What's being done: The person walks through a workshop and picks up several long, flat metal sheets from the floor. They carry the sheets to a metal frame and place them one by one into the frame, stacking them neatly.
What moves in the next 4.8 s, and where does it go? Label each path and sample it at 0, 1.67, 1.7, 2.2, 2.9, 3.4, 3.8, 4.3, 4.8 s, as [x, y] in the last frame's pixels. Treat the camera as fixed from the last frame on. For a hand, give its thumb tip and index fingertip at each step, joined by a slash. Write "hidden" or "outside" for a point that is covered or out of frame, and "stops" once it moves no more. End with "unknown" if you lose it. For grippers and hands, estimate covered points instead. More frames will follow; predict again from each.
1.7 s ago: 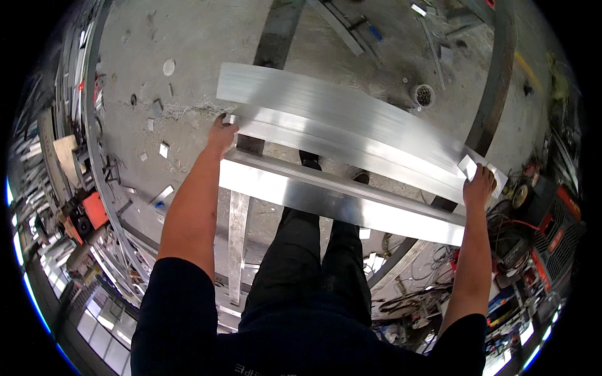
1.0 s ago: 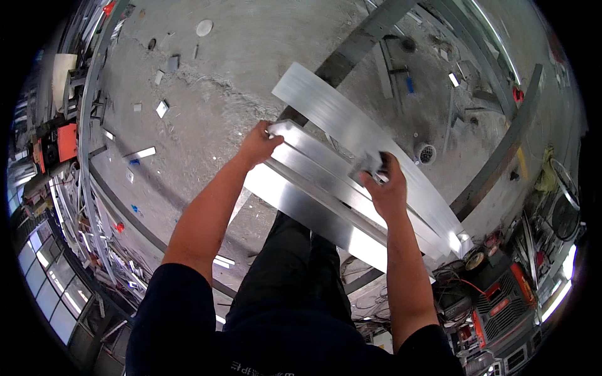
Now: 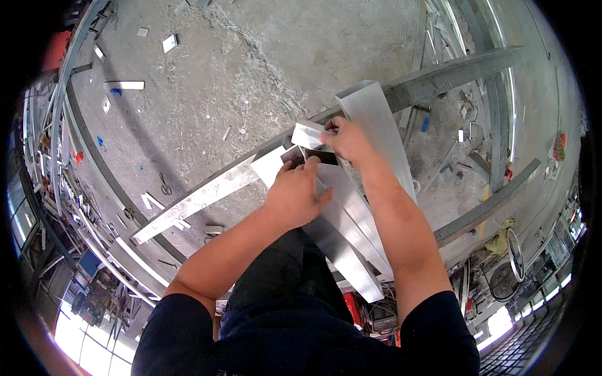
narrow mitered aluminum tube: [353, 199] [385, 213] [389, 217] [383, 230] [382, 232] [377, 259] [376, 267] [379, 251] [376, 240]
narrow mitered aluminum tube: [343, 218] [347, 188] [353, 192] [371, 236] [372, 240] [364, 268] [365, 276] [369, 257] [368, 246]
small aluminum spacer block: [423, 270] [423, 270] [423, 270] [423, 270] [394, 293] [384, 284] [392, 260] hidden hidden
left hand: [328, 192]/[314, 167] [330, 144]/[340, 118] [336, 148]/[349, 124] [359, 240]/[381, 228] [366, 243]/[390, 237] [363, 269]/[392, 263] [360, 277]/[392, 271] [366, 258]/[392, 251] [360, 249]/[371, 238]
right hand: [323, 137]/[328, 129] [359, 195]/[371, 188] [363, 202]/[376, 194] [404, 272]/[420, 274] [385, 291]/[381, 289] [371, 285]/[370, 280] [380, 257]/[385, 260] [362, 286]/[369, 284] [371, 278]/[371, 275]

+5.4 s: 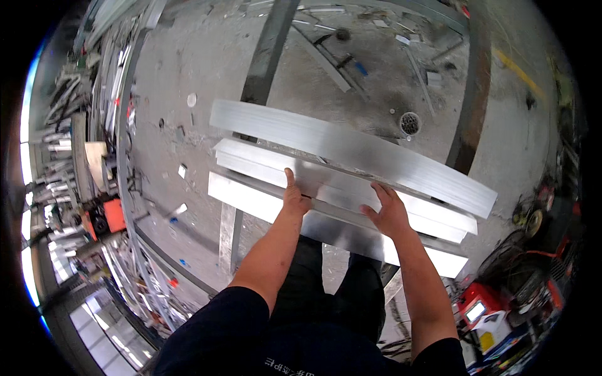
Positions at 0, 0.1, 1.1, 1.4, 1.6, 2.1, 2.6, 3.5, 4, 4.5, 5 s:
wide rectangular aluminum tube: [362, 150] [362, 150] [338, 83] [327, 85] stops
narrow mitered aluminum tube: [343, 183] [331, 180] [295, 169] [293, 168] [290, 163] [303, 146] [303, 154] [294, 159] [299, 157] [294, 164] [293, 164]
narrow mitered aluminum tube: [339, 197] [328, 194] [289, 180] stops
left hand: [289, 168]/[307, 172] [282, 169]/[296, 175] [279, 179]/[258, 166] unknown
right hand: [367, 208]/[378, 184] [365, 184]/[373, 159] [382, 108]/[368, 70] [350, 193]/[349, 156] [346, 193]/[347, 155] [363, 164]/[371, 152] [351, 165]/[355, 158] [347, 171]/[357, 158] [353, 167]/[366, 166] [346, 171]/[360, 168] [333, 167]/[350, 166]

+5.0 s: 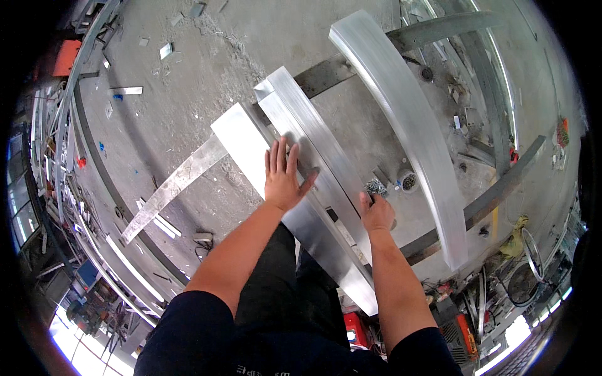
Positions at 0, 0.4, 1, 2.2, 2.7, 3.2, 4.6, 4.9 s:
wide rectangular aluminum tube: [420, 132] [420, 132] [420, 132] [420, 132] [420, 132] [420, 132] [387, 138] [379, 153]
narrow mitered aluminum tube: [329, 185] [325, 181] [317, 175] [323, 177] [324, 177] [338, 191] stops
left hand: [316, 178]/[297, 146] [340, 187]/[333, 185] [338, 189]/[325, 199] [357, 198]/[349, 194] [357, 203]/[350, 197] [332, 185]/[330, 152] [336, 186]/[333, 153] unknown
right hand: [363, 194]/[372, 200] [362, 195]/[372, 200] [364, 193]/[371, 200] [364, 194]/[372, 198] [363, 194]/[372, 199] [362, 194]/[372, 201] [417, 176]/[428, 162] [410, 188]/[416, 184]

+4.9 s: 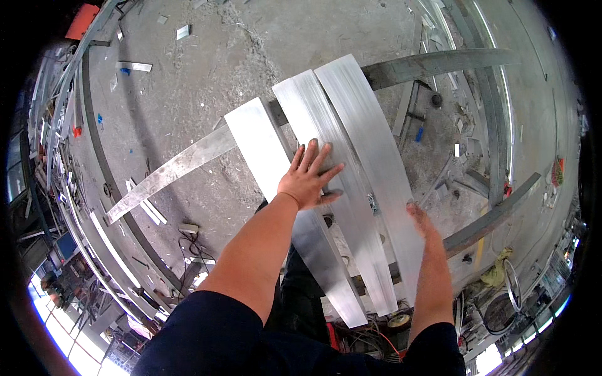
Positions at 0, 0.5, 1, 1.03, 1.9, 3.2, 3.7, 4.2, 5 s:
wide rectangular aluminum tube: [381, 169] [377, 173] [378, 176] [379, 176] [382, 177] [375, 159] [377, 153] [369, 145] [370, 133]
narrow mitered aluminum tube: [357, 193] [357, 193] [357, 193] [357, 193] [357, 193] [357, 193] [357, 193] [334, 163] [316, 171]
narrow mitered aluminum tube: [344, 202] [344, 202] [344, 202] [344, 202] [344, 202] [344, 202] [344, 202] [318, 172] [299, 178]
right hand: [407, 208]/[412, 204] [401, 207]/[401, 205] [398, 208]/[400, 207] [398, 207]/[401, 207] [397, 209]/[402, 200] [372, 180]/[402, 160] [370, 158]/[400, 152] [364, 162]/[395, 154] [302, 110]/[301, 95]

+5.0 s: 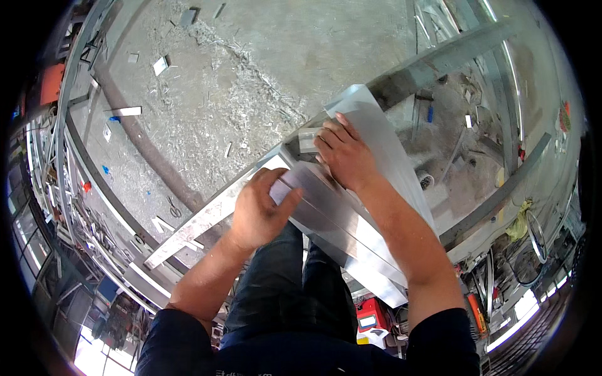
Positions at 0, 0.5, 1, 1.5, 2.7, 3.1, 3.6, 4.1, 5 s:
wide rectangular aluminum tube: [390, 155] [390, 155] [390, 155] [378, 156] [379, 146] [379, 146] [379, 146] [379, 146] [376, 154]
narrow mitered aluminum tube: [350, 211] [353, 216] [357, 210] [364, 183] [350, 204] [347, 194] [349, 198] [351, 199] [359, 183]
narrow mitered aluminum tube: [337, 224] [342, 231] [347, 226] [349, 196] [340, 226] [339, 219] [340, 221] [340, 220] [345, 195]
left hand: [297, 192]/[286, 175] [301, 204]/[289, 176] [311, 192]/[298, 165] [318, 133]/[310, 126] [294, 195]/[293, 181] [298, 193]/[297, 176] [298, 199]/[295, 177] [298, 194]/[294, 175] [310, 138]/[307, 128]
right hand: [324, 154]/[320, 138] [310, 144]/[308, 139] [334, 143]/[325, 117] [388, 121]/[398, 114] [313, 144]/[313, 138] [320, 153]/[318, 145] [311, 150]/[308, 143] [311, 145]/[311, 139] [387, 145]/[399, 138]

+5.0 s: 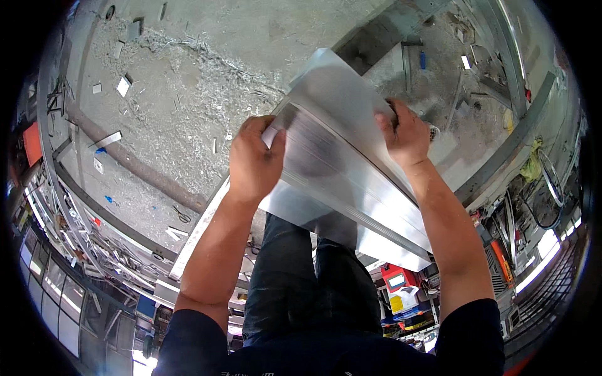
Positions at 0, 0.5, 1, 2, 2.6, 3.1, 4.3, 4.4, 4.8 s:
wide rectangular aluminum tube: [367, 127] [368, 129] [378, 140] [384, 133] [393, 143] [400, 172] [451, 216] stops
wide rectangular aluminum tube: [325, 221] [325, 221] [307, 227] [300, 229] [322, 229] [349, 237] [436, 273] [438, 273] [450, 278]
narrow mitered aluminum tube: [353, 164] [349, 163] [360, 165] [366, 161] [377, 166] [385, 182] [422, 215] stops
narrow mitered aluminum tube: [339, 180] [336, 178] [346, 180] [351, 177] [363, 183] [371, 195] [421, 233] stops
left hand: [279, 131]/[273, 119] [249, 173]/[222, 169] [269, 179]/[283, 169] [268, 175]/[277, 166] [270, 173]/[275, 164] [266, 173]/[270, 167] [443, 224]/[462, 205] stops
right hand: [378, 116]/[391, 102] [375, 115]/[389, 102] [380, 109]/[394, 99] [382, 108]/[395, 98] [383, 109]/[399, 97] [389, 111]/[404, 110] [425, 261]/[427, 264] [424, 259]/[423, 261] [428, 260]/[423, 259]

